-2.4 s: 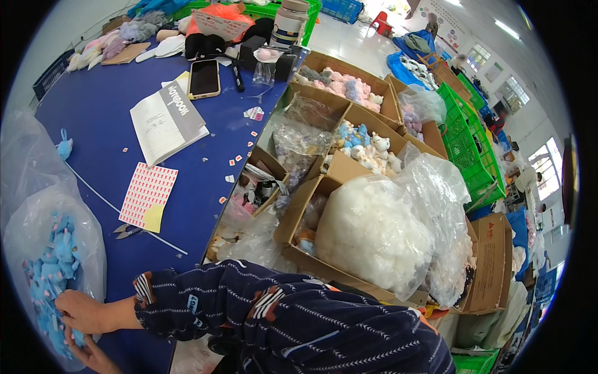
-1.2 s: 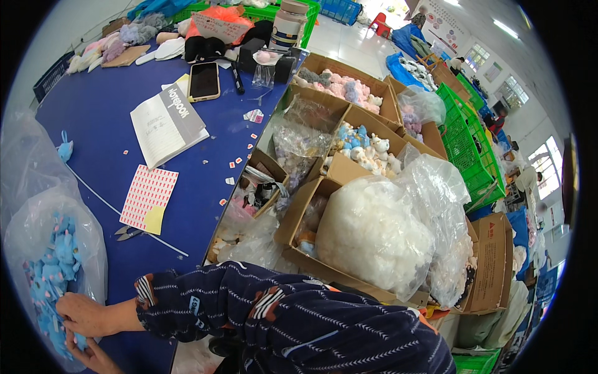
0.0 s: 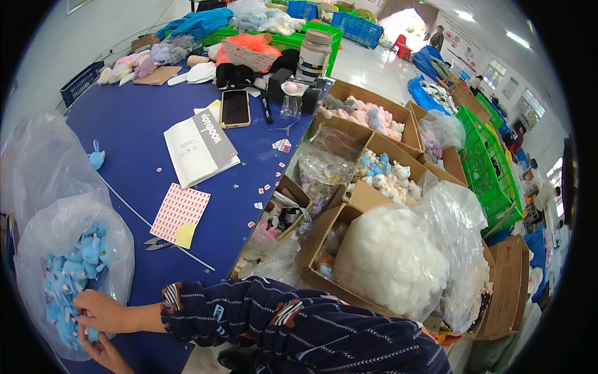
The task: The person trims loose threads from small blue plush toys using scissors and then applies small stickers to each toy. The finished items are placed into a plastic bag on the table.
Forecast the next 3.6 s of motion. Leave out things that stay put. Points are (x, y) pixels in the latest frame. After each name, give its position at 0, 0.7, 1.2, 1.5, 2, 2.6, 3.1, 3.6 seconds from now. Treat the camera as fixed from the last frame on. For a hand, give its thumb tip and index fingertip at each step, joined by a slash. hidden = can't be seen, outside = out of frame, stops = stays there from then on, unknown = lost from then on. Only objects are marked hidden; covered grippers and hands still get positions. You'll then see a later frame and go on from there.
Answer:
right hand: (84, 320)/(89, 314) (85, 319)/(89, 315) (84, 318)/(88, 314) (84, 318)/(89, 314) (84, 319)/(89, 315) (84, 318)/(90, 315) (83, 319)/(89, 317) (92, 310)/(98, 308)

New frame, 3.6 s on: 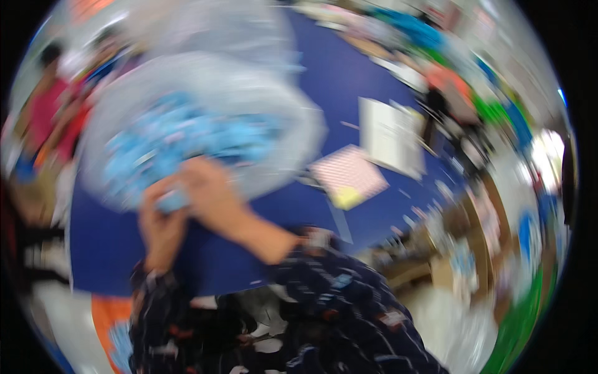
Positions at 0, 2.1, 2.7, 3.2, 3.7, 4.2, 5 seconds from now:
small blue plush toy: (172, 198) (175, 180) (201, 171) (55, 259) hidden hidden hidden
small blue plush toy: hidden (228, 135) hidden hidden (238, 130) (179, 178) (168, 189)
left hand: (184, 203)/(172, 187) (177, 193)/(168, 162) (167, 174)/(187, 168) (62, 241)/(56, 240) (171, 188)/(184, 185) (180, 197)/(180, 166) (174, 198)/(171, 174)
right hand: (180, 181)/(187, 183) (192, 172)/(191, 159) (227, 150)/(220, 144) (215, 124)/(215, 123) (243, 143)/(234, 116) (187, 187)/(184, 159) (182, 200)/(181, 176)

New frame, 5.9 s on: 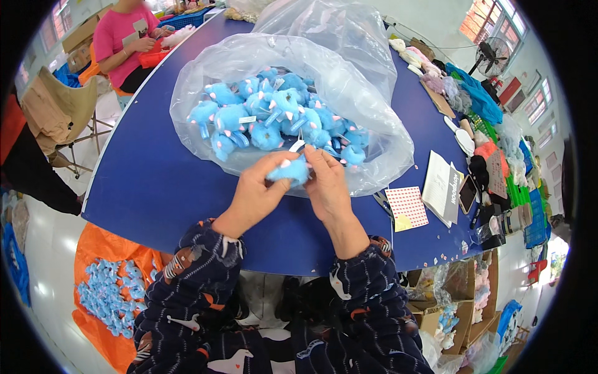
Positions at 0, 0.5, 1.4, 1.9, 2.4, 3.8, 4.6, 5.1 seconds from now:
small blue plush toy: (290, 171) (273, 163) (285, 152) (289, 158) (285, 164) hidden hidden hidden
small blue plush toy: (285, 104) (285, 104) (285, 104) (285, 104) (285, 104) (284, 150) (277, 152) (279, 166)
left hand: (284, 175)/(287, 152) (260, 153)/(270, 144) (272, 158)/(269, 147) (265, 158)/(271, 153) (266, 155)/(266, 162) (271, 158)/(274, 141) (270, 162)/(267, 133) (265, 158)/(274, 149)
right hand: (312, 147)/(302, 154) (293, 162)/(291, 162) (310, 149)/(305, 150) (294, 162)/(291, 146) (292, 162)/(285, 153) (307, 158)/(307, 157) (295, 166)/(292, 154) (285, 176)/(286, 153)

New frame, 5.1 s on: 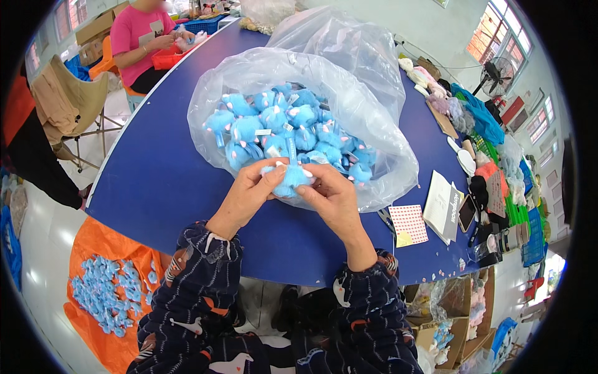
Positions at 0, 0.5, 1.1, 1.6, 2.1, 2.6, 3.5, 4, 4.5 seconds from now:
small blue plush toy: (290, 179) (287, 184) (295, 185) (303, 165) (314, 160) (300, 175) (298, 172) (296, 175) (298, 170)
thread snip scissors: (386, 220) (386, 220) (386, 220) (386, 220) (386, 220) (379, 224) (370, 230) (335, 171) (306, 179)
left hand: (280, 171)/(288, 163) (292, 188)/(298, 173) (296, 192)/(300, 170) (287, 180)/(288, 156) (284, 177)/(291, 182) (277, 168)/(283, 174) (278, 169)/(282, 171) (280, 168)/(286, 170) (284, 168)/(289, 173)
right hand: (298, 189)/(300, 168) (309, 179)/(307, 167) (314, 167)/(304, 172) (326, 163)/(319, 161) (333, 161)/(321, 161) (372, 197)/(373, 193) (372, 237)/(374, 232) (338, 175)/(333, 160) (305, 187)/(312, 174)

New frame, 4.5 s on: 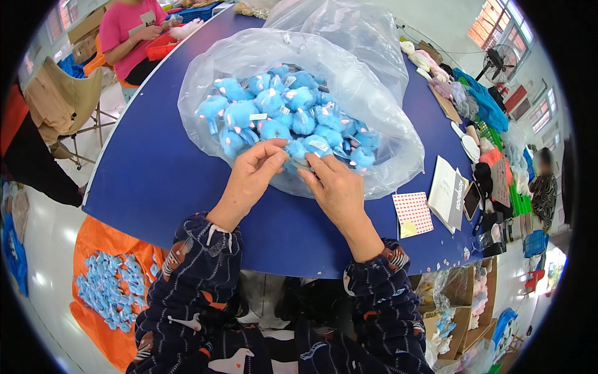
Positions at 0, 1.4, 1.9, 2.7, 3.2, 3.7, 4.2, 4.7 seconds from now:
small blue plush toy: (295, 155) (289, 166) (297, 177) (292, 165) (296, 175) hidden hidden hidden
small blue plush toy: (317, 146) (317, 146) (317, 146) (317, 146) (317, 146) (312, 143) (327, 163) (320, 165)
thread snip scissors: (305, 165) (325, 166) (336, 168) (300, 217) stops
left hand: (281, 153)/(286, 159) (291, 171)/(290, 148) (297, 186)/(301, 162) (293, 165)/(298, 150) (300, 178)/(303, 160) (131, 149)/(161, 111) (318, 186)/(323, 159) (322, 185)/(322, 163)
right hand: (304, 174)/(310, 159) (309, 170)/(309, 157) (315, 170)/(317, 169) (302, 225)/(301, 207) (318, 178)/(318, 171) (317, 150)/(327, 129) (350, 152)/(344, 146) (340, 159)/(343, 161)

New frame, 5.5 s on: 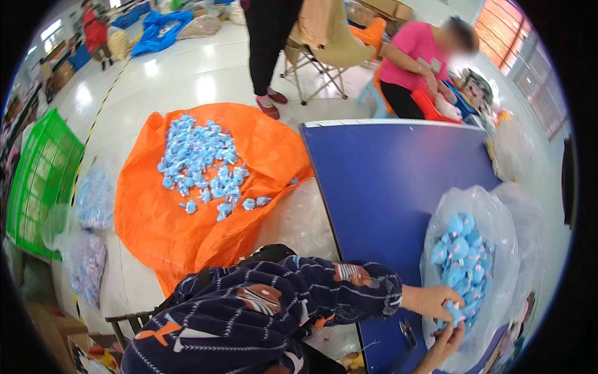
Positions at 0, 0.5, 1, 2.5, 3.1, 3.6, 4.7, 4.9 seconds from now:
small blue plush toy: (453, 313) (451, 302) (449, 299) hidden hidden hidden hidden hidden
left hand: (447, 320)/(456, 308) (440, 309)/(456, 293) (442, 302)/(453, 290) (457, 304)/(461, 294) (464, 298)/(464, 293) (463, 296)/(462, 298) stops
right hand: (451, 322)/(458, 315) (441, 314)/(452, 307) (437, 309)/(445, 306) (449, 311)/(458, 303) (462, 309)/(459, 304) (459, 309)/(461, 302) (443, 315)/(455, 310) (459, 312)/(459, 306)

